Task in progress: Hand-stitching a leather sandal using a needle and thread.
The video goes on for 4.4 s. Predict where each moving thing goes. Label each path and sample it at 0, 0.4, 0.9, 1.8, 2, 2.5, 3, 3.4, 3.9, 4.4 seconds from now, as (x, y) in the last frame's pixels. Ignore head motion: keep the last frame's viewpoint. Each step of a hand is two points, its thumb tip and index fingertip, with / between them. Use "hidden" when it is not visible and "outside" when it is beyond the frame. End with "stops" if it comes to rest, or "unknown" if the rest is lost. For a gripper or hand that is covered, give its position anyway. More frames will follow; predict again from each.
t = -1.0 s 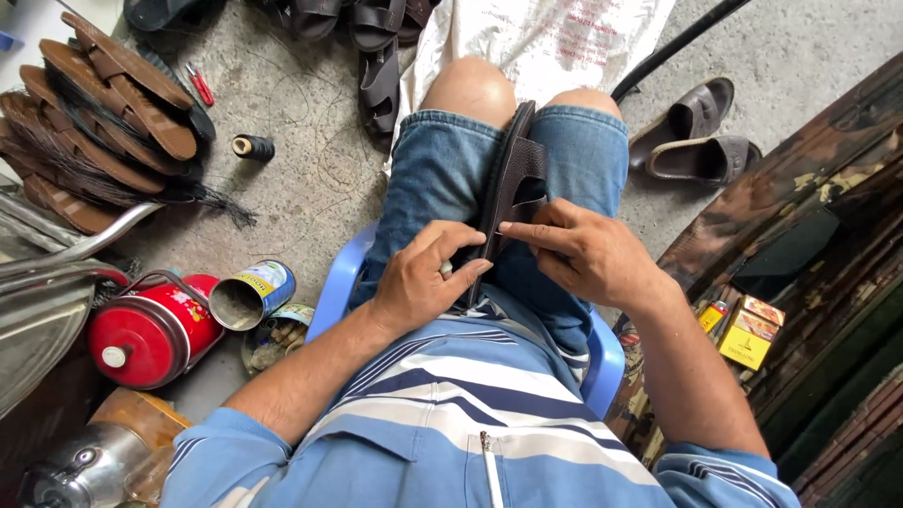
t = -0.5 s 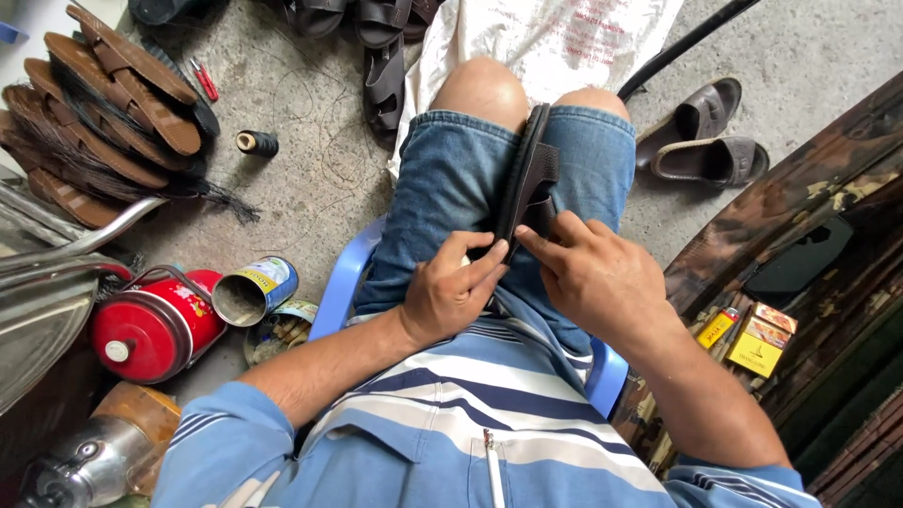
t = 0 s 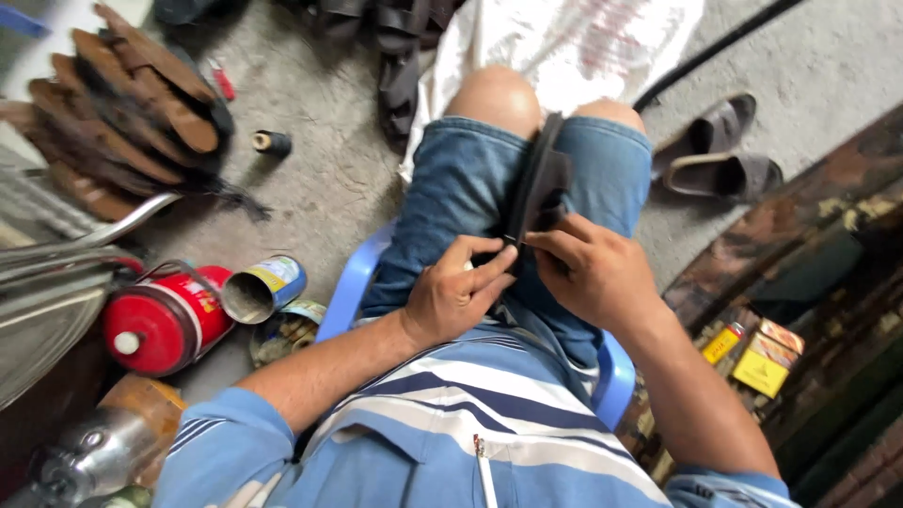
dark brown leather sandal: (538, 195) (519, 214) (527, 204) (538, 204) (533, 207) (534, 209) (532, 210) (534, 211) (537, 208) (530, 204)
stitching awl needle: (519, 241) (519, 247) (517, 239) (551, 265) (559, 271) (621, 233) (644, 354) (614, 321) (578, 283) (544, 248)
left hand: (504, 273)/(515, 245) (433, 262)/(440, 265) (491, 240)/(489, 215) (536, 263)/(543, 233) (526, 241)/(531, 231) (517, 234)/(520, 224) (515, 237)/(518, 230) (516, 249)/(519, 239) (507, 272)/(516, 258) (473, 254)/(483, 241)
right hand: (541, 255)/(529, 239) (532, 269)/(526, 235) (542, 259)/(525, 243) (599, 269)/(560, 235) (571, 294)/(560, 245) (573, 272)/(617, 188) (631, 374)/(647, 346) (537, 251)/(531, 256) (656, 224)/(656, 225) (555, 250)/(544, 236)

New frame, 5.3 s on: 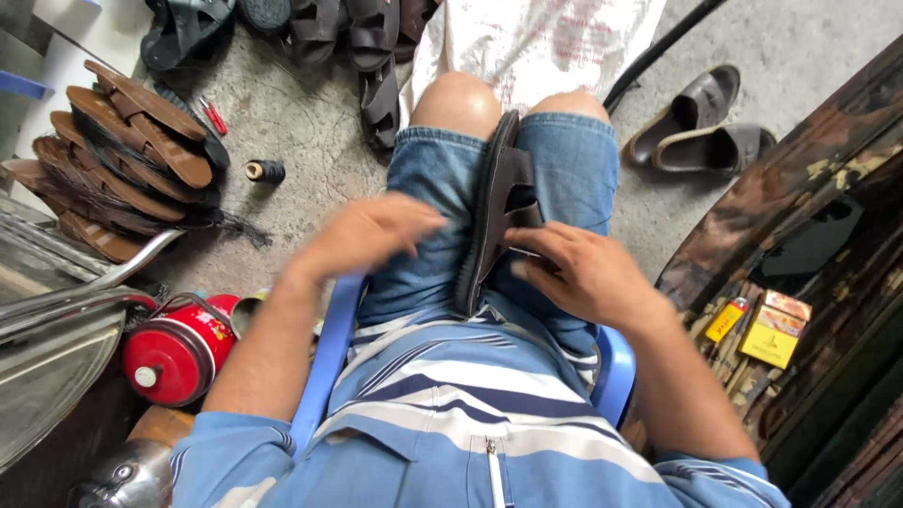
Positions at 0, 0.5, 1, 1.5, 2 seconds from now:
left hand: (410, 217)/(439, 205) (478, 263)/(478, 229) (478, 262)/(483, 242) (481, 263)/(486, 237) (465, 255)/(471, 250)
right hand: (517, 261)/(510, 238) (530, 247)/(498, 228) (528, 253)/(491, 231) (515, 241)/(496, 227) (519, 243)/(494, 228)

